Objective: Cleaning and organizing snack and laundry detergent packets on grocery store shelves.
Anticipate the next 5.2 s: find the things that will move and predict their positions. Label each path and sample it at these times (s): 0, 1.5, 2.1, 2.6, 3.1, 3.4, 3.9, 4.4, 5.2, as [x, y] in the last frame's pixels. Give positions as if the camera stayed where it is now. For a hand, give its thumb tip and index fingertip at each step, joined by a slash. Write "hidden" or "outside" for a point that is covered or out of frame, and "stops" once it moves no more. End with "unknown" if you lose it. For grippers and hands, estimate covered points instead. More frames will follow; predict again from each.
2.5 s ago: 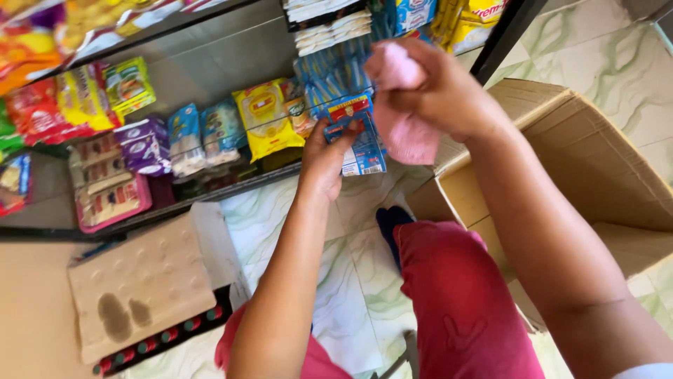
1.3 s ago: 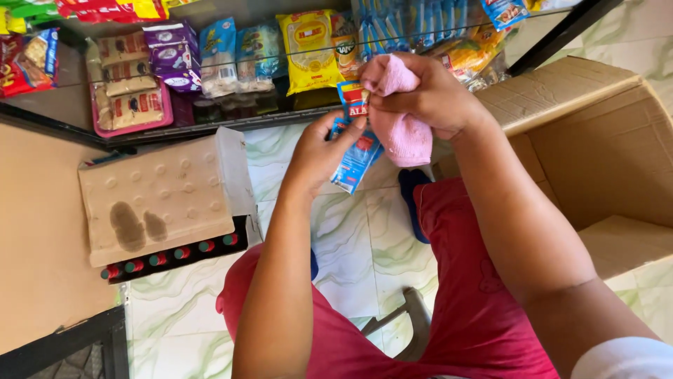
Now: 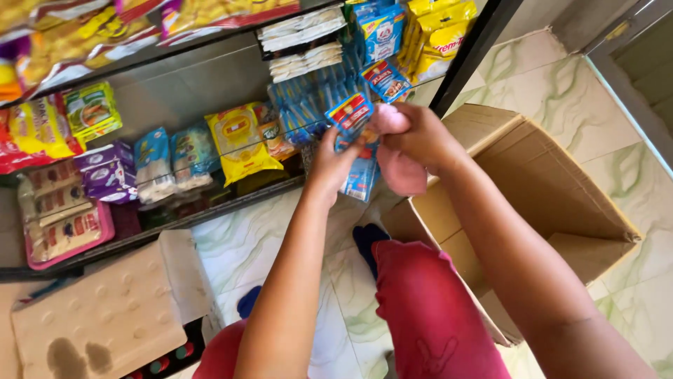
pink cloth: [397, 153] [324, 154] [284, 193] [274, 197] [283, 180] [280, 192] [269, 190] [280, 166] [261, 204]
blue Alaska milk sachet strip: [354, 142] [299, 168] [255, 205] [247, 203] [262, 185] [265, 212] [273, 222] [264, 197] [254, 197]
left hand: [364, 136]/[357, 124] [307, 153]/[300, 146] [257, 201]/[240, 184] [249, 196]/[238, 189] [285, 207]/[266, 199] [279, 207]/[276, 190] [277, 208]/[257, 171] [275, 208]/[273, 194] [271, 203]/[252, 173]
right hand: [387, 143]/[378, 114] [308, 145]/[325, 87] [267, 192]/[268, 164] [255, 197]/[248, 166] [270, 175]/[268, 154] [268, 190]/[257, 165] [246, 197]/[254, 150] [259, 158]/[269, 145] [247, 204]/[234, 157]

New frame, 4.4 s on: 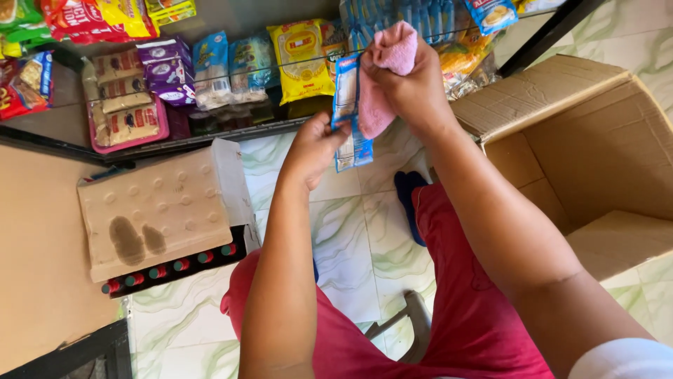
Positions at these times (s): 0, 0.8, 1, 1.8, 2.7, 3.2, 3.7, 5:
pink cloth: [384, 76] [361, 112] [361, 111] [374, 108] [394, 80] [486, 99] [507, 14] [507, 59]
blue Alaska milk sachet strip: [349, 114] [337, 112] [339, 110] [339, 108] [360, 137] [446, 64] outside [493, 27]
left hand: [350, 131]/[350, 116] [353, 122]/[340, 85] [357, 121]/[347, 90] [340, 104]/[336, 84] [352, 109]/[372, 124] [436, 58]/[436, 53] [464, 18]/[464, 7] [492, 18]/[473, 21]
right hand: [363, 63]/[379, 49] [346, 110]/[346, 51] [341, 105]/[351, 82] [361, 106]/[351, 48] [381, 61]/[391, 24] [465, 83]/[479, 53] outside [516, 18]/[520, 13]

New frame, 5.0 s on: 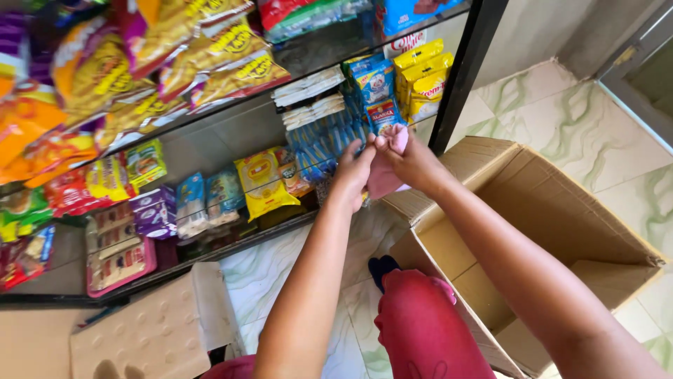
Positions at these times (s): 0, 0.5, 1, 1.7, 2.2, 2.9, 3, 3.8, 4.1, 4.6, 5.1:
pink cloth: [386, 166] [314, 224] [303, 288] [266, 254] [308, 278] outside outside outside outside outside outside
left hand: [370, 140]/[365, 140] [305, 202]/[290, 197] [283, 275]/[279, 264] [249, 239]/[258, 236] [290, 258]/[290, 242] outside outside outside outside outside outside
right hand: [377, 142]/[386, 134] [310, 217]/[314, 208] [299, 275]/[295, 259] [262, 242]/[261, 236] [292, 260]/[292, 241] outside outside outside outside outside outside

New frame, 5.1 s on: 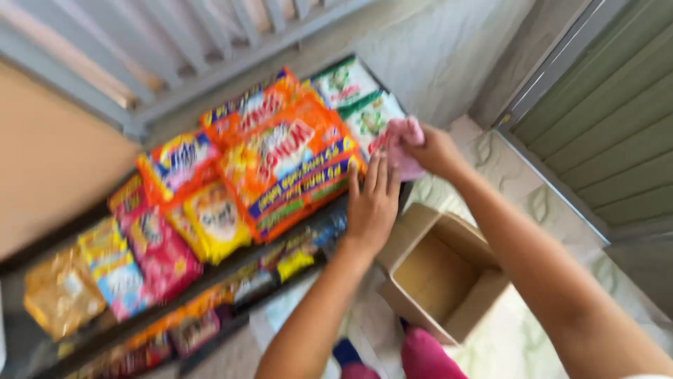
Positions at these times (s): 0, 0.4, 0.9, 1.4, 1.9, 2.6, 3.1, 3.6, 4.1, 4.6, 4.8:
pink cloth: [404, 147] [379, 154] [269, 150] [291, 135] [289, 143] [305, 143] [311, 153] [318, 166] stops
bunch of orange Wings detergent packets: [289, 158] [289, 158] [241, 176] [235, 157] [231, 165] [232, 166] [237, 173] stops
left hand: [393, 189]/[392, 165] [272, 236]/[260, 236] [226, 201]/[207, 205] [219, 191]/[206, 189] [210, 200]/[196, 189] [204, 194]/[173, 190] [197, 205]/[180, 204] [203, 200]/[191, 216] [208, 200]/[188, 219] [203, 204]/[179, 221] [205, 204]/[194, 226]
right hand: [406, 146]/[406, 129] [373, 137]/[361, 127] [248, 139]/[265, 89] [276, 129]/[281, 105] [272, 146]/[283, 117] [282, 149]/[289, 120] [292, 157]/[292, 132] [290, 166]/[304, 142] [289, 158]/[300, 140] stops

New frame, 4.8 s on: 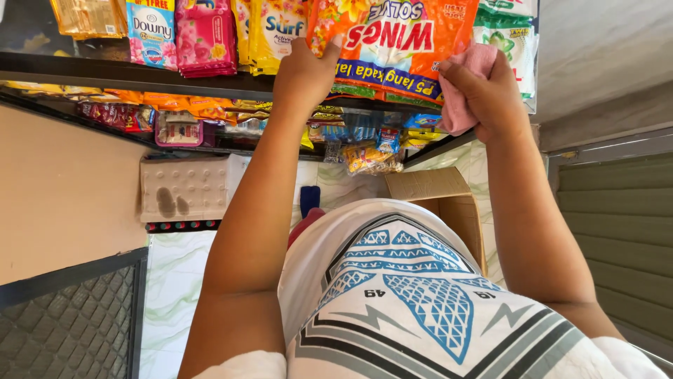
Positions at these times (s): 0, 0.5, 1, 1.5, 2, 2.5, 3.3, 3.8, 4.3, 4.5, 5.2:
pink cloth: [463, 88] [474, 96] [468, 97] [461, 103] [452, 133] [438, 174] [309, 220] [290, 201] [278, 176] [278, 173] [281, 186]
bunch of orange Wings detergent packets: [390, 40] [394, 44] [395, 51] [389, 72] [379, 104] [352, 153] [200, 201] [232, 183] [236, 160] [233, 154] [251, 178]
left hand: [339, 38]/[306, 47] [341, 44]/[336, 62] [343, 62]/[348, 58] [346, 83]/[342, 72] [339, 114]/[339, 91] [320, 154]/[319, 125] [228, 214]/[234, 198] [248, 198]/[239, 198] [247, 173]/[240, 166] [241, 163]/[231, 162] [245, 187]/[243, 188]
right hand: [448, 64]/[466, 51] [464, 64]/[461, 58] [454, 72]/[461, 63] [441, 85]/[452, 73] [437, 116]/[435, 105] [422, 160]/[415, 139] [288, 215]/[296, 201] [278, 197]/[279, 191] [269, 173]/[270, 168] [271, 167]/[273, 163] [273, 181]/[279, 178]

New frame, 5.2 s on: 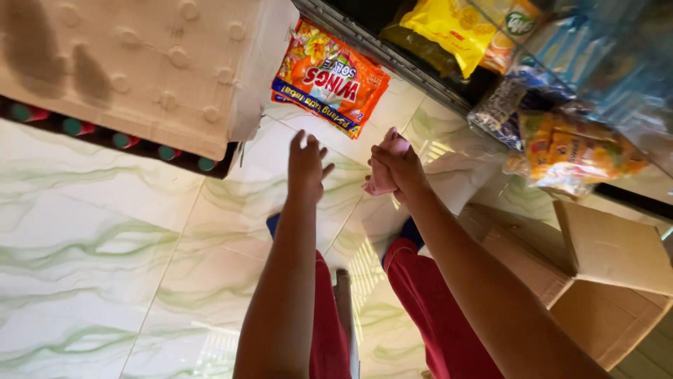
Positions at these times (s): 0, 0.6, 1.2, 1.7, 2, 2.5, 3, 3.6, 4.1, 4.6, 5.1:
pink cloth: [386, 163] outside hidden hidden hidden hidden hidden hidden hidden hidden hidden
left hand: [313, 138]/[302, 133] [457, 357]/[453, 311] unknown
right hand: [376, 150]/[384, 144] outside/[541, 362] unknown

